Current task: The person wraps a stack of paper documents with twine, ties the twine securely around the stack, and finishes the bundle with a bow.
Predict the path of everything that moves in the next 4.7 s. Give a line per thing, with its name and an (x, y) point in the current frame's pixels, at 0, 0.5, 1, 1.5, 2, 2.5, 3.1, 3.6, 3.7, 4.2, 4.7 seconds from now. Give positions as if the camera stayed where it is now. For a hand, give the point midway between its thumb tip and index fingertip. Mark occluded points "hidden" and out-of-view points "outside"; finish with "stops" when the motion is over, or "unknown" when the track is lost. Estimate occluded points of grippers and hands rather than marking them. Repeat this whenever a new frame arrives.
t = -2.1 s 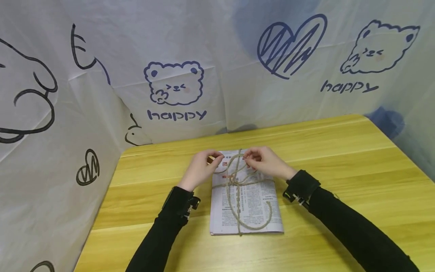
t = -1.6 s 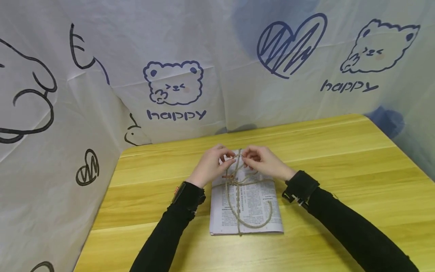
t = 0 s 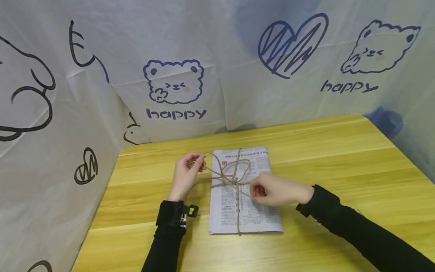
left hand: (204, 156) (203, 156) (207, 157) (208, 157) (210, 159) (212, 160) (212, 162) (213, 164) (213, 164) (213, 165) (216, 171)
right hand: (252, 196) (285, 192) (245, 194) (239, 184) (237, 170) (236, 171) (239, 173) (240, 171) (239, 169) (239, 160) (239, 159)

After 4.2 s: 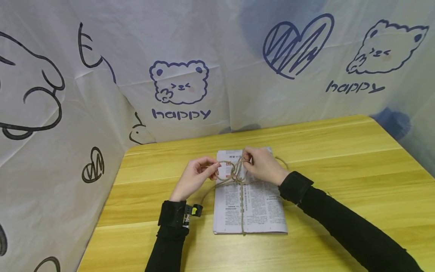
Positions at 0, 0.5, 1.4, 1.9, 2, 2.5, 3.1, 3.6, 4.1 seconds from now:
left hand: (218, 165) (220, 171) (223, 180) (234, 192) (235, 193) (238, 193) (242, 196) (242, 204) (244, 205)
right hand: (243, 160) (244, 159) (240, 162) (242, 154) (243, 152) (248, 156) (253, 171) (251, 178) (244, 181)

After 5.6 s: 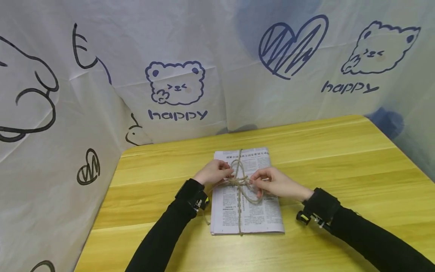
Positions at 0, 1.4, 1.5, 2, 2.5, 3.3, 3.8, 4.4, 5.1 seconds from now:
left hand: (231, 170) (207, 166) (204, 167) (201, 163) (203, 166) (200, 171) (206, 174) (217, 181) (219, 180)
right hand: (248, 181) (265, 174) (265, 173) (273, 167) (275, 165) (272, 173) (263, 175) (257, 190) (260, 182)

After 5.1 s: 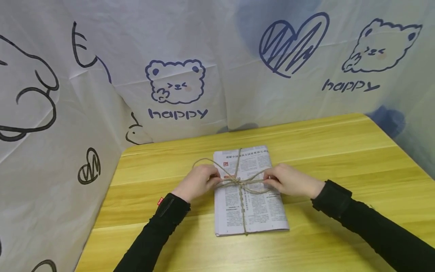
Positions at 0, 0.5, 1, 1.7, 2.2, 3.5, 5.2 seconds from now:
brown jute twine: (238, 182) (233, 183) (233, 183) (227, 185) (223, 187) (230, 184) hidden
stack of folded newspapers: (247, 190) (243, 191) (243, 190) (237, 192) (232, 193) (241, 191) (240, 191)
left hand: (220, 179) (218, 179) (221, 181) (208, 185) (205, 190) (216, 180) unknown
right hand: (260, 181) (263, 182) (255, 175) (255, 181) (251, 186) (263, 184) unknown

